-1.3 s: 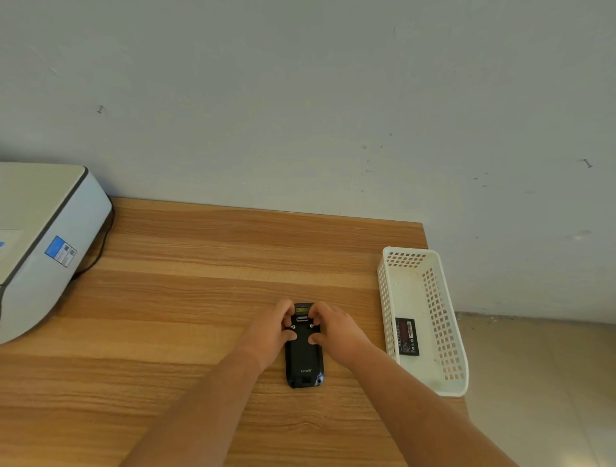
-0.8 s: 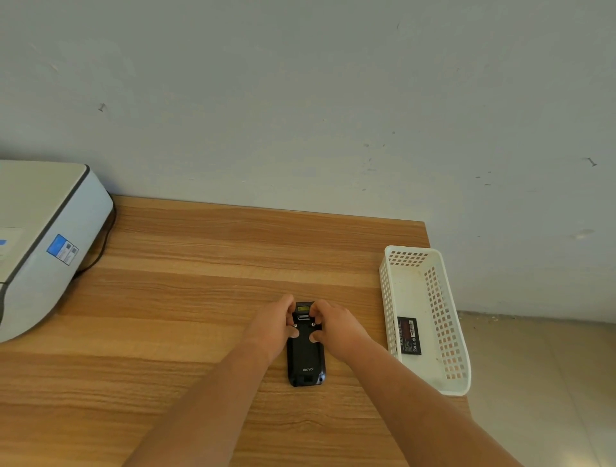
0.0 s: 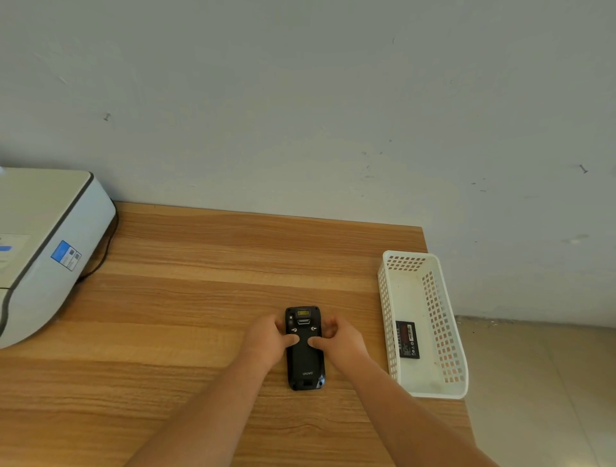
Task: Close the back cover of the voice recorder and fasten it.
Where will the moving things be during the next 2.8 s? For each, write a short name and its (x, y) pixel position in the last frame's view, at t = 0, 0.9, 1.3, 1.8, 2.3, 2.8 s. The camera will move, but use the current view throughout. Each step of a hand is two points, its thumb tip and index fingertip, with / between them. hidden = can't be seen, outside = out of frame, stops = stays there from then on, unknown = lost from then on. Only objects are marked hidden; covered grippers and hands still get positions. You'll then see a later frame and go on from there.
left hand: (297, 336)/(287, 327) (298, 332)/(289, 327) (299, 342)/(288, 328) (301, 353)/(290, 337) (299, 371)/(288, 346) (301, 332)/(290, 331)
right hand: (311, 340)/(323, 325) (310, 335)/(323, 331) (311, 341)/(324, 338) (313, 357)/(325, 349) (312, 374)/(324, 359) (315, 334)/(328, 335)

